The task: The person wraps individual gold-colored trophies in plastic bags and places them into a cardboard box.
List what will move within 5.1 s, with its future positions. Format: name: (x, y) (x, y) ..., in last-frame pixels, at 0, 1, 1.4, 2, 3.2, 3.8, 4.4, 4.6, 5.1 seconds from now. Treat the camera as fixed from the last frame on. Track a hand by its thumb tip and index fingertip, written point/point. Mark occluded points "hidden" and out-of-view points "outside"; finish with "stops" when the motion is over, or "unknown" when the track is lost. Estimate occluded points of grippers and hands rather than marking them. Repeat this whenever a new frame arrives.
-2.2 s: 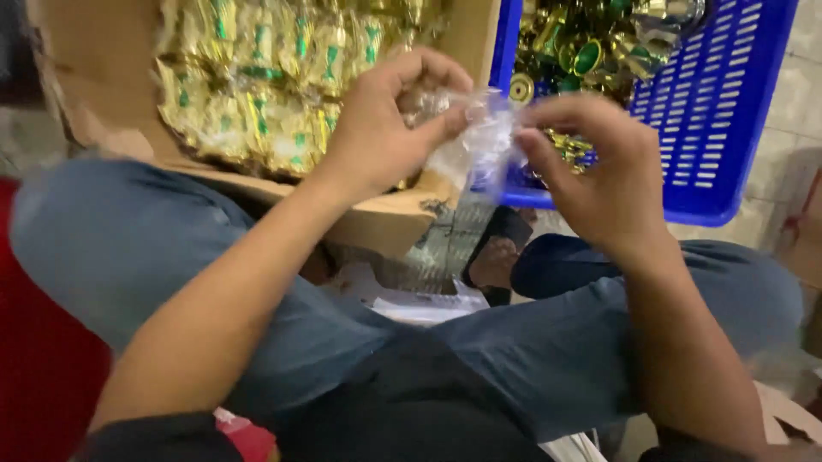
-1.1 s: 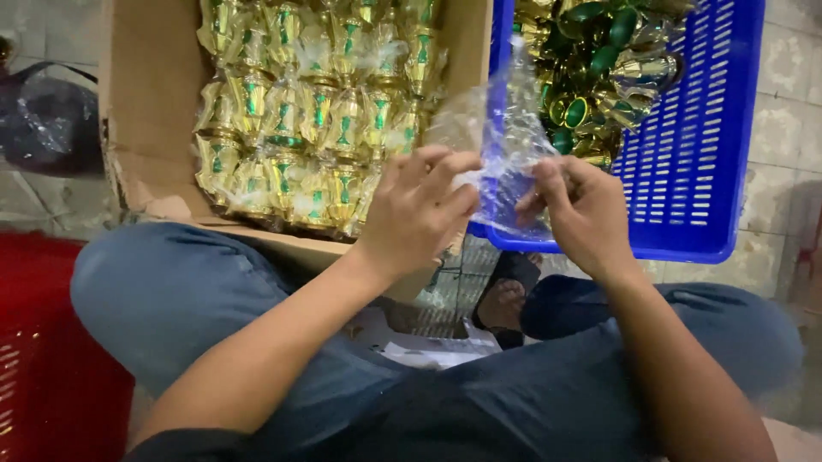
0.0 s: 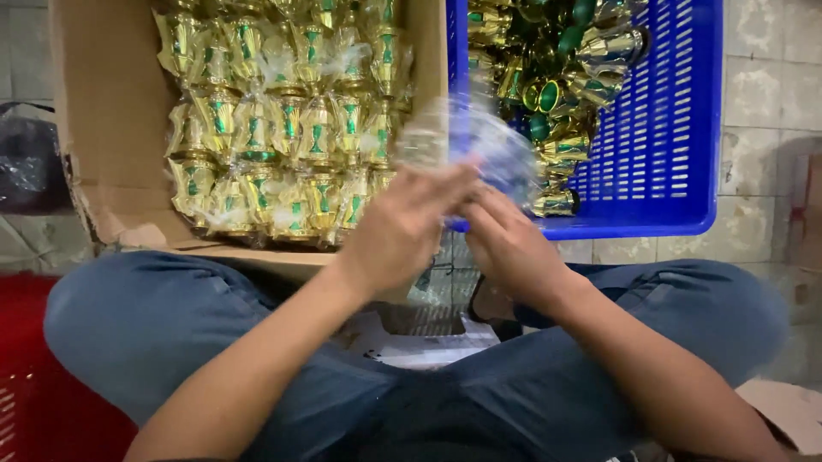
clear plastic bag: (469, 148) (514, 207) (473, 208) (327, 89) (264, 86) (246, 46) (214, 26) (401, 58) (420, 80)
gold trophy cup with green emblem: hidden hidden hidden hidden hidden hidden (505, 63) (433, 142) (413, 138)
round gold trophy lid: (487, 131) (487, 131) (487, 131) (487, 131) hidden hidden hidden hidden (517, 233)
left hand: (429, 202)/(468, 187) (515, 326)/(533, 316) (443, 222)/(442, 236) (295, 139)/(292, 64) (260, 117)/(209, 53) (247, 89)/(177, 1) (314, 101)/(229, 16) (402, 197)/(408, 77) (419, 184)/(402, 91)
right hand: (470, 218)/(452, 216) (461, 200)/(476, 146) (447, 226)/(434, 207) (516, 134)/(497, 120) (485, 152)/(491, 156) (458, 163)/(463, 153) (539, 42)/outside (464, 150)/(463, 60) (439, 171)/(415, 164)

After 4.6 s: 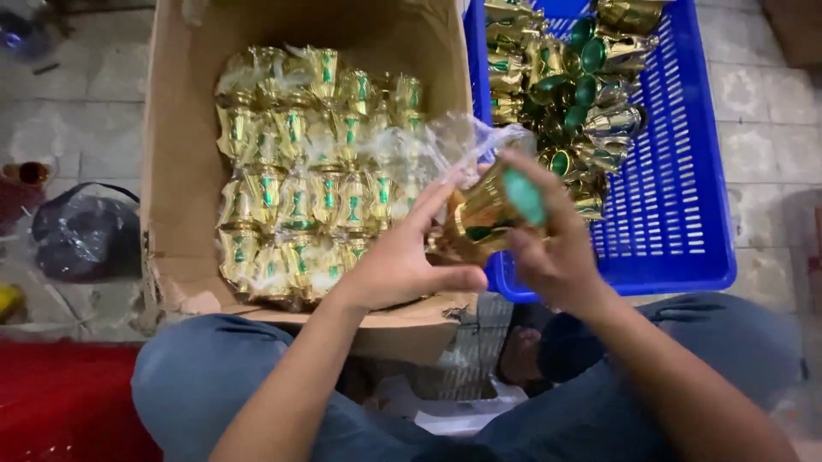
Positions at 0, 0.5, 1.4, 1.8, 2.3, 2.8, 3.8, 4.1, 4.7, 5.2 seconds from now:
clear plastic bag: (465, 148) (468, 159) (461, 172) (434, 150) (427, 161) (408, 150) (425, 183) (396, 191) (401, 196) (480, 198)
gold trophy cup with green emblem: (491, 212) (462, 207) (453, 213) (442, 196) (468, 217) (450, 197) (526, 180) (447, 224) (456, 229) (463, 232)
round gold trophy lid: hidden (558, 290) (532, 280) (506, 212) (494, 193) (482, 173) (558, 164) (442, 216) hidden hidden
left hand: (476, 261)/(462, 158) (467, 245)/(452, 168) (454, 245)/(445, 184) (464, 226)/(425, 168) (480, 249)/(452, 190) (468, 229)/(430, 174) (416, 241)/(432, 165) (415, 239)/(437, 156) (440, 265)/(491, 209) (452, 229)/(426, 154)
right hand: (516, 218)/(513, 147) (486, 234)/(464, 228) (478, 247)/(468, 260) (505, 193)/(498, 145) (504, 166)/(481, 157) (498, 187)/(482, 154) (533, 202)/(585, 159) (454, 235)/(471, 215) (453, 241)/(421, 224) (472, 208)/(459, 187)

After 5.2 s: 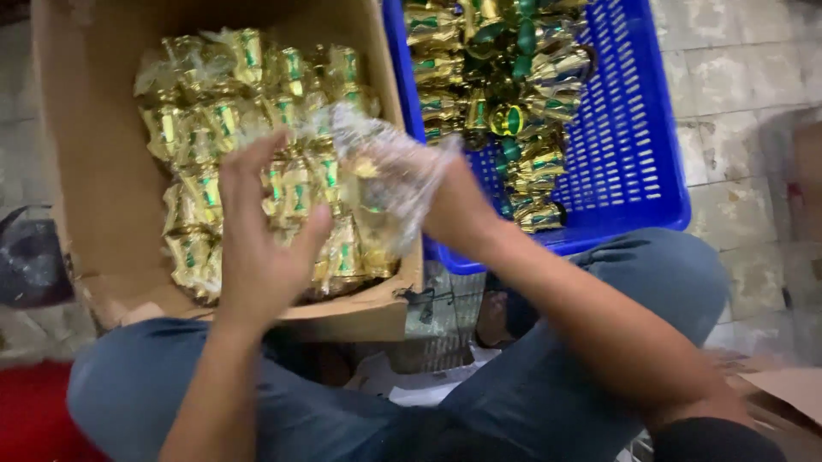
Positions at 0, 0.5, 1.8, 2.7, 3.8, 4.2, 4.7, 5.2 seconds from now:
clear plastic bag: (392, 173) (431, 147) (419, 154) (403, 195) (379, 242) (343, 226) (343, 177) (346, 179)
gold trophy cup with green emblem: (379, 212) (376, 169) (374, 151) (338, 197) (324, 245) (310, 248) (335, 219) (344, 218)
round gold trophy lid: hidden (354, 156) (346, 123) (344, 181) (324, 239) (291, 227) (280, 210) hidden
left hand: (343, 213)/(301, 136) (371, 205)/(365, 188) (371, 195)/(368, 221) (336, 236)/(310, 176) (356, 267)/(335, 208) (320, 239)/(304, 199) (322, 203)/(302, 159) (272, 170)/(286, 154)
right hand: (386, 185)/(366, 165) (464, 199)/(443, 190) (405, 194)/(386, 175) (368, 227)/(354, 190) (345, 266)/(316, 216) (365, 234)/(351, 222) (390, 156)/(396, 114) (388, 166)/(378, 195)

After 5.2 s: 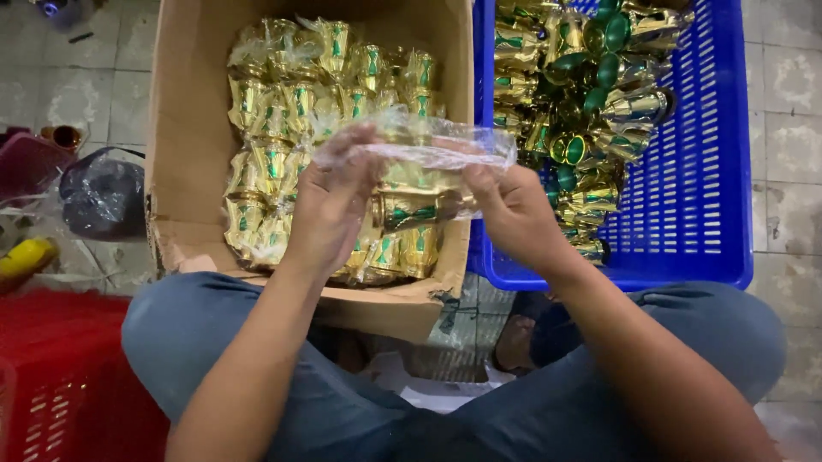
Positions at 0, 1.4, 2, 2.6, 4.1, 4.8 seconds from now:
clear plastic bag: (424, 173) (424, 200) (437, 231) (435, 237) (439, 214) (421, 202)
gold trophy cup with green emblem: (414, 209) (429, 225) (441, 249) (436, 260) hidden (419, 224)
left hand: (361, 152)/(375, 140) (345, 141)/(357, 151) (405, 180)/(426, 189) (441, 222)/(438, 191) (444, 211)/(422, 231) (428, 192)/(406, 215)
right hand: (466, 168)/(448, 194) (486, 147)/(457, 137) (449, 205)/(430, 211) (451, 221)/(415, 204) (444, 186)/(443, 183) (441, 195)/(428, 192)

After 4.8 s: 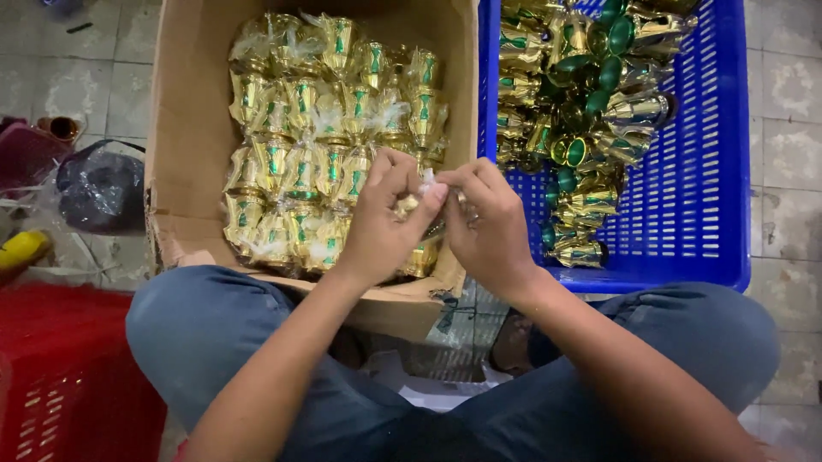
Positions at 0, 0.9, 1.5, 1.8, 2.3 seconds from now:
clear plastic bag: (426, 199) (428, 204) (400, 195) (386, 200) (412, 224)
gold trophy cup with green emblem: (424, 221) (418, 216) (410, 193) (386, 215) (415, 235)
left hand: (433, 189)/(412, 212) (421, 194)/(412, 207) (366, 160)/(360, 174) (350, 159)/(339, 179) (378, 176)/(370, 186)
right hand: (446, 193)/(433, 189) (433, 217)/(431, 200) (424, 227)/(421, 227) (419, 230)/(415, 209) (427, 253)/(430, 192)

